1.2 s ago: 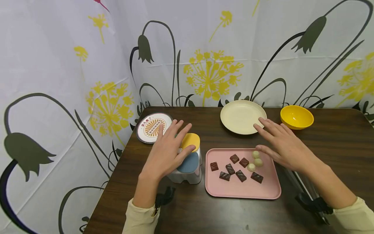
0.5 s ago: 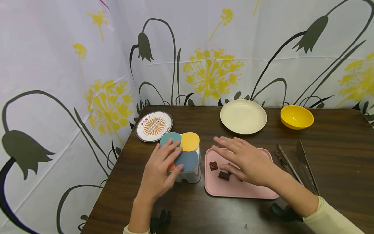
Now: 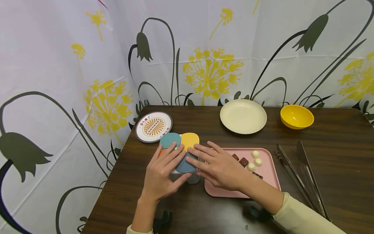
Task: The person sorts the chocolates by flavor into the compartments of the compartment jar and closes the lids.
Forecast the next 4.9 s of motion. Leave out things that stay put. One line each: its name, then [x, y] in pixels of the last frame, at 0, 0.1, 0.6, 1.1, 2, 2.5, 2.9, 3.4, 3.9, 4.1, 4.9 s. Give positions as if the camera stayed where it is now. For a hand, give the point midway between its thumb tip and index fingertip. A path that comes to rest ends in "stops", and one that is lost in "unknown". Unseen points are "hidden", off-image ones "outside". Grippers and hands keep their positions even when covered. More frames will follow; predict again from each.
blue jar lid: [186, 163] [186, 163] [186, 164] [186, 164] [186, 162] [185, 159] [184, 155] [182, 151] stops
left hand: [181, 161] [181, 161] [181, 161] [181, 161] [180, 160] [177, 156] [177, 153] [174, 149] stops
right hand: [185, 166] [185, 165] [187, 162] [187, 161] [186, 160] [185, 157] [183, 153] [184, 147] [185, 148] [186, 149] [252, 152]

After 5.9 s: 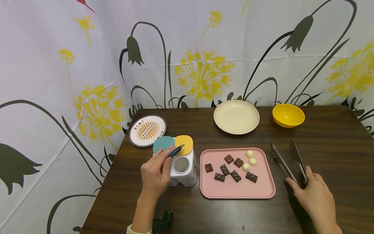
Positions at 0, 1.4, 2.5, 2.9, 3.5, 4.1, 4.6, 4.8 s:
metal tongs: [296, 173] [279, 173] [276, 174] [276, 172] [255, 167] [215, 169] [206, 168] [207, 168]
round white chocolate: [252, 161] [252, 161] [251, 160] [250, 160] [227, 152] [188, 161] [180, 163] [180, 163]
right hand: [288, 171] [270, 173] [267, 173] [269, 172] [250, 167] [214, 170] [205, 170] [205, 170]

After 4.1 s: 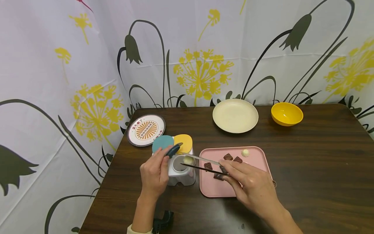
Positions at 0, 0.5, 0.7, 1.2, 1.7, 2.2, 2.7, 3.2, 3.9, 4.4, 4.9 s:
metal tongs: [217, 168] [208, 169] [208, 169] [209, 169] [219, 165] [258, 161] [267, 163] [268, 164] [269, 163] [266, 158] [236, 164]
round white chocolate: [188, 161] [180, 163] [180, 163] [187, 178] hidden hidden hidden hidden hidden hidden hidden
round white chocolate: [245, 153] [245, 153] [245, 153] [245, 153] [245, 153] [245, 153] [245, 153] [245, 153] [245, 151] [237, 141] [205, 151]
right hand: [214, 169] [205, 169] [205, 170] [205, 169] [214, 166] [249, 161] [260, 163] [260, 165] [262, 164] [259, 160] [233, 165]

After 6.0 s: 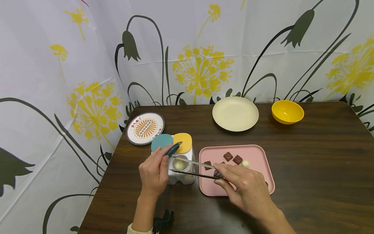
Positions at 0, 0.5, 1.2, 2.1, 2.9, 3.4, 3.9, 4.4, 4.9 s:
metal tongs: [209, 171] [210, 169] [257, 160] [271, 168] [273, 170] [275, 167] [267, 162] [232, 165] [209, 167]
round white chocolate: [245, 164] [245, 164] [245, 164] [245, 164] [245, 161] [247, 160] [236, 151] [200, 157] [180, 163]
right hand: [207, 172] [209, 170] [250, 162] [263, 169] [265, 170] [268, 168] [259, 163] [229, 166] [207, 168]

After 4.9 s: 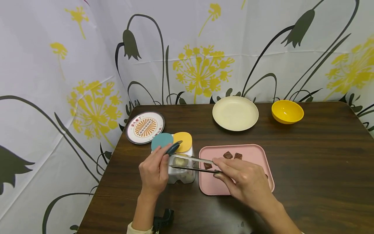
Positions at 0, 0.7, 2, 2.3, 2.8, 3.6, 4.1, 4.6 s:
metal tongs: [209, 166] [208, 167] [259, 156] [277, 156] [300, 164] [301, 168] stops
right hand: [207, 167] [206, 167] [250, 156] [268, 157] [291, 161] [295, 164] stops

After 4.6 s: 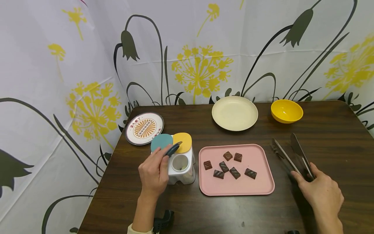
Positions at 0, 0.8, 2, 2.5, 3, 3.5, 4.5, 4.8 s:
blue jar lid: [172, 150] hidden [173, 151] [174, 152] [176, 156] [178, 162] [180, 164] [181, 163]
right hand: [293, 164] [294, 164] [198, 160] [180, 156] [175, 160] [175, 164] [177, 168] [176, 167]

